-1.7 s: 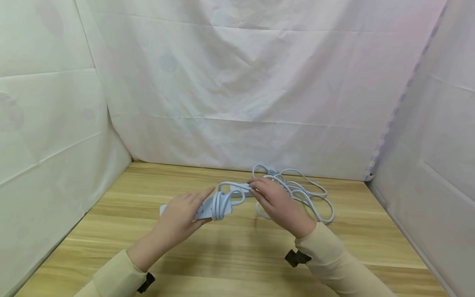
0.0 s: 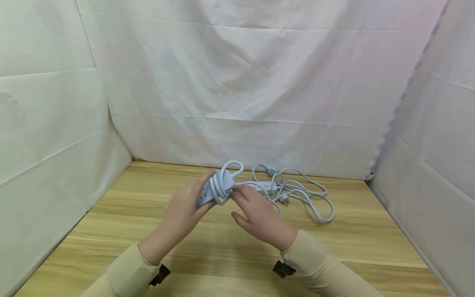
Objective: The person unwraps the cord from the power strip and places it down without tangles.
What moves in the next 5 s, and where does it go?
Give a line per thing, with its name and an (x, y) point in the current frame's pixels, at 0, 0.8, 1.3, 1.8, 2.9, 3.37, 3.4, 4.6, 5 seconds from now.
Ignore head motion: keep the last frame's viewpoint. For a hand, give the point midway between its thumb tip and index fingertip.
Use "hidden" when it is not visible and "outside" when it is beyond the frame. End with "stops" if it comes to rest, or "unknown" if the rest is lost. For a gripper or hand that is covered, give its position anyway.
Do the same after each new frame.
white power strip with switch and cord: (207, 193) (201, 193) (203, 198) (204, 204) (207, 203) (210, 199) (210, 199) (211, 191) (208, 190)
left hand: (216, 188) (210, 189) (212, 192) (218, 201) (219, 199) (221, 195) (221, 195) (221, 185) (213, 182)
right hand: (230, 205) (234, 205) (241, 194) (246, 188) (247, 189) (230, 203) (229, 205) (235, 199) (236, 196)

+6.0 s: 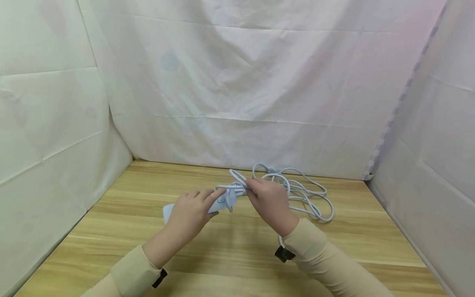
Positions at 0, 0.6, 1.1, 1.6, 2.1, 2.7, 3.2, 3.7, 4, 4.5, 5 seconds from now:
white power strip with switch and cord: (202, 206) (208, 212) (210, 207) (213, 201) (209, 196) (197, 195) (184, 196) (182, 207) (189, 218) (192, 225) (194, 229)
left hand: (221, 205) (232, 216) (229, 208) (226, 197) (224, 193) (211, 195) (198, 199) (193, 210) (197, 223) (197, 231) (200, 232)
right hand: (246, 186) (252, 179) (244, 189) (227, 203) (225, 212) (246, 226) (277, 231) (297, 226) (297, 228) (294, 232) (293, 232)

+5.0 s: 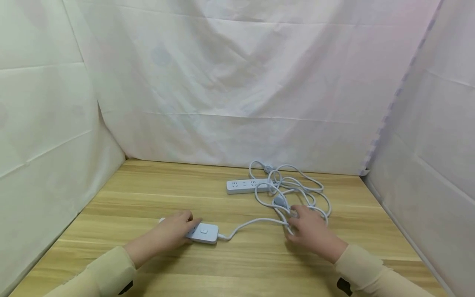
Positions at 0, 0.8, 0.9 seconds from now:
right hand: (291, 230) (298, 223) (297, 224)

